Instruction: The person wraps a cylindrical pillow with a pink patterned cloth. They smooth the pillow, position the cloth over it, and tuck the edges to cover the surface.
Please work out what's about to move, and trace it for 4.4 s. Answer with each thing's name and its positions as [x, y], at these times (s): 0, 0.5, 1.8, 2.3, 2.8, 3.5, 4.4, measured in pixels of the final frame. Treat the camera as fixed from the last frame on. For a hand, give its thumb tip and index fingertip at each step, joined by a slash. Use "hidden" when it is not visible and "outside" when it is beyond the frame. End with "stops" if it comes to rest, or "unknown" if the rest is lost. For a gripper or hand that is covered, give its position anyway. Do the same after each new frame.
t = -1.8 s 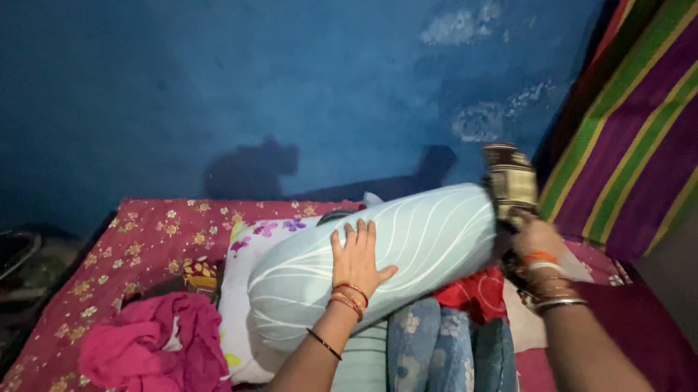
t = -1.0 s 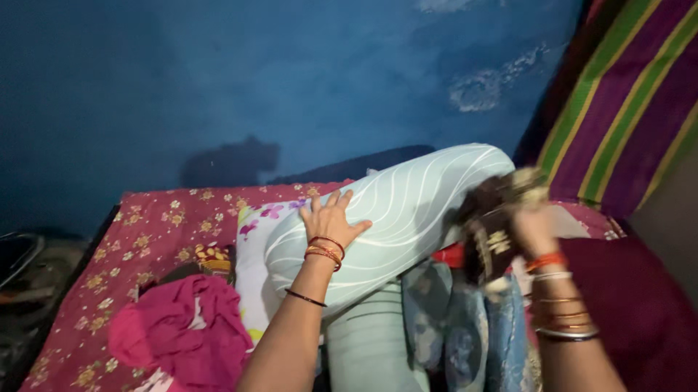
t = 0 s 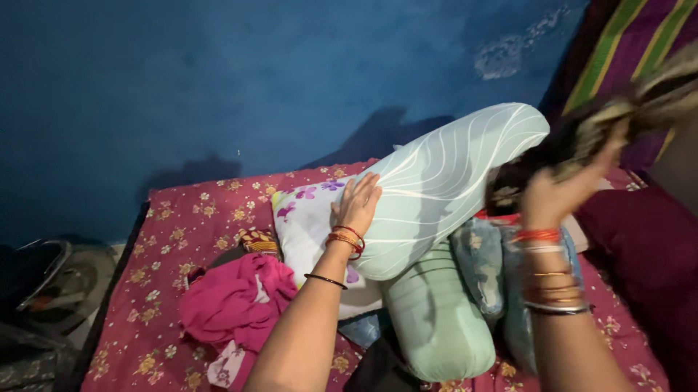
pale green bolster with white wavy lines: [438, 187] [431, 185] [431, 184] [425, 192] [432, 188] [436, 188] [418, 207]
brown and gold patterned cloth: [583, 139] [456, 208] [448, 243] [544, 123] [475, 205] [478, 239] [440, 141]
left hand: [380, 193]/[376, 178] [362, 182]/[369, 178] [369, 191]/[363, 177] [372, 190]/[362, 175] [382, 194]/[367, 177] [414, 205]/[370, 175] [398, 204]/[381, 172]
right hand: [526, 187]/[560, 153] [502, 220]/[501, 212] [436, 265]/[425, 235] [507, 181]/[550, 151] [496, 192]/[503, 166] [488, 208]/[484, 197] [446, 176]/[441, 128]

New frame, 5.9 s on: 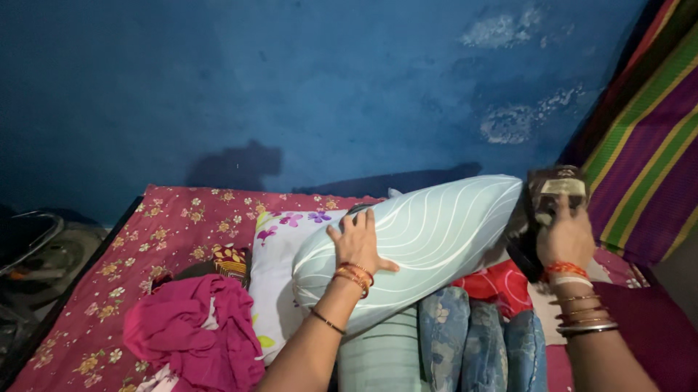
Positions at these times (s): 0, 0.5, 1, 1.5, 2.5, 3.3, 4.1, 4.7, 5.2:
pale green bolster with white wavy lines: [406, 248] [418, 243] [425, 239] [427, 238] [445, 235] [396, 262] [405, 337] [407, 352] [438, 345]
brown and gold patterned cloth: [545, 212] [455, 201] [551, 166] [517, 203] [583, 237] [556, 241] [494, 237] [538, 233] [406, 271]
left hand: [398, 272]/[366, 208] [402, 265]/[374, 212] [405, 267]/[376, 206] [405, 269]/[380, 206] [401, 268]/[375, 203] [405, 305]/[390, 247] outside [416, 358]/[387, 324] [448, 362]/[404, 286]
right hand: [544, 224]/[554, 195] [434, 258]/[411, 223] [501, 232]/[502, 184] [529, 248]/[526, 227] [535, 256]/[559, 245] [544, 240]/[569, 216] [528, 285]/[515, 270] [562, 285]/[565, 276] [470, 299]/[449, 282]

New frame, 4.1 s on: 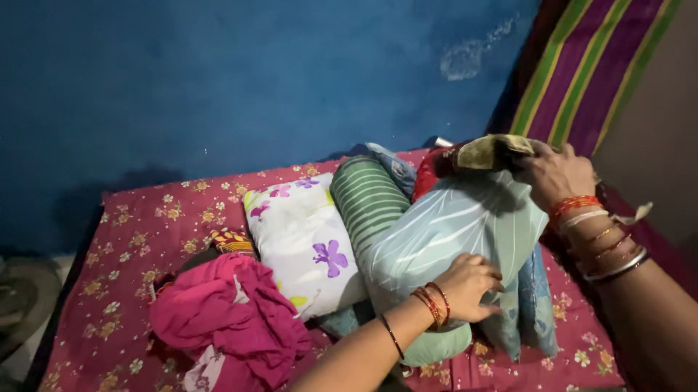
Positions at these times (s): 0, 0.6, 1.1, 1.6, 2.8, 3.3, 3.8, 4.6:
pale green bolster with white wavy lines: [456, 242] [478, 240] [496, 231] [516, 222] [526, 219] [519, 222] [523, 205] [500, 209]
brown and gold patterned cloth: [491, 156] [520, 148] [422, 206] [484, 112] [535, 151] [469, 178] [315, 187] [310, 245]
left hand: [495, 311]/[498, 290] [467, 257]/[434, 240] [489, 255]/[433, 211] [496, 242]/[438, 203] [490, 227]/[438, 201] [390, 192]/[383, 200] [293, 195]/[269, 203] [371, 224]/[387, 241]
right hand: [540, 176]/[525, 169] [554, 178]/[553, 171] [490, 206]/[468, 198] [528, 150]/[519, 146] [574, 184]/[580, 182] [491, 225]/[479, 211] [376, 258]/[359, 192] [474, 238]/[466, 216]

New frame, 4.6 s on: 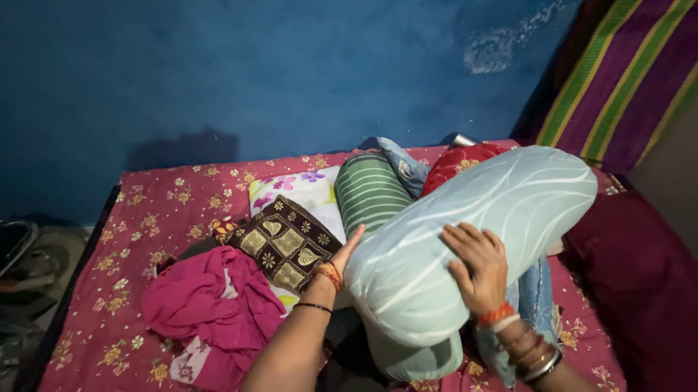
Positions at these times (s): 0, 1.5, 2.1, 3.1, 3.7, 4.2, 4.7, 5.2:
pale green bolster with white wavy lines: [469, 234] [440, 196] [451, 200] [472, 217] [449, 232] [446, 223] [360, 210] [314, 295]
left hand: [358, 227]/[378, 244] [374, 214]/[354, 207] [424, 217]/[388, 198] [454, 220]/[407, 192] [436, 269]/[394, 213] [385, 276]/[364, 219] [289, 220]/[285, 183] [247, 224]/[257, 227]
right hand: [446, 260]/[441, 234] [374, 227]/[368, 218] [412, 205]/[403, 198] [438, 219]/[438, 185] [531, 201]/[513, 194] [510, 202]/[483, 195] [457, 178]/[435, 170] [406, 188]/[376, 187]

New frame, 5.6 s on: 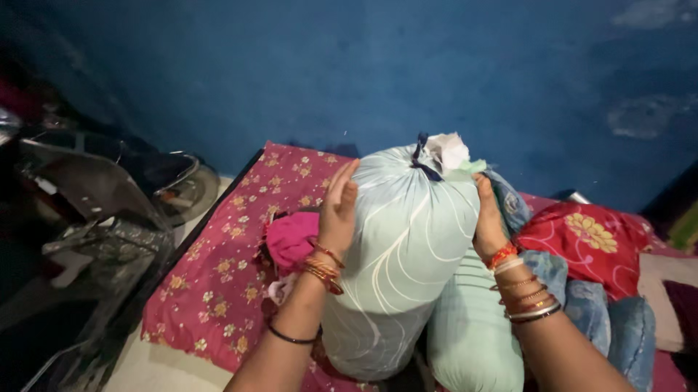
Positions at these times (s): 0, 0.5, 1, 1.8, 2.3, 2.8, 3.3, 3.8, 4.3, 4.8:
pale green bolster with white wavy lines: [398, 253] [380, 257] [368, 259] [381, 273] [389, 279] [396, 262] [395, 263] [374, 251] [384, 260] [388, 260]
left hand: [350, 184]/[356, 161] [326, 172]/[329, 166] [298, 174]/[321, 165] [290, 202]/[318, 194] [302, 218]/[334, 210] [318, 221]/[345, 218] [323, 217]/[343, 211] [311, 222]/[336, 226] [320, 246]/[340, 243] [303, 220]/[338, 215]
right hand: [487, 180]/[462, 174] [448, 188]/[429, 180] [437, 209]/[432, 194] [454, 242]/[447, 227] [444, 254]/[445, 234] [437, 253]/[448, 229] [446, 265]/[448, 247] [450, 260]/[442, 250] [436, 280]/[442, 261] [484, 229]/[443, 217]

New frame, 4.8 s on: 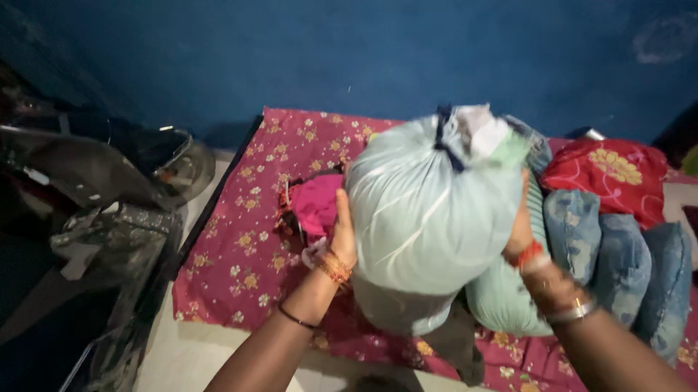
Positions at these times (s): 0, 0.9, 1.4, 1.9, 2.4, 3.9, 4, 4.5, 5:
pale green bolster with white wavy lines: [428, 220] [425, 230] [435, 232] [404, 235] [415, 227] [611, 90] [626, 99] [627, 95] [572, 106]
left hand: [337, 190]/[367, 181] [353, 162]/[344, 137] [378, 185]/[368, 160] [340, 202]/[358, 195] [333, 221]/[361, 219] [501, 45]/[537, 58] [510, 56]/[558, 62] [494, 87]/[494, 89] [481, 82]/[525, 98]
right hand: [526, 175]/[477, 169] [520, 181]/[480, 181] [521, 161]/[484, 169] [466, 242]/[486, 214] [465, 250]/[468, 241] outside/[686, 78] outside/[677, 81] outside/[676, 93] [634, 144]/[604, 139]

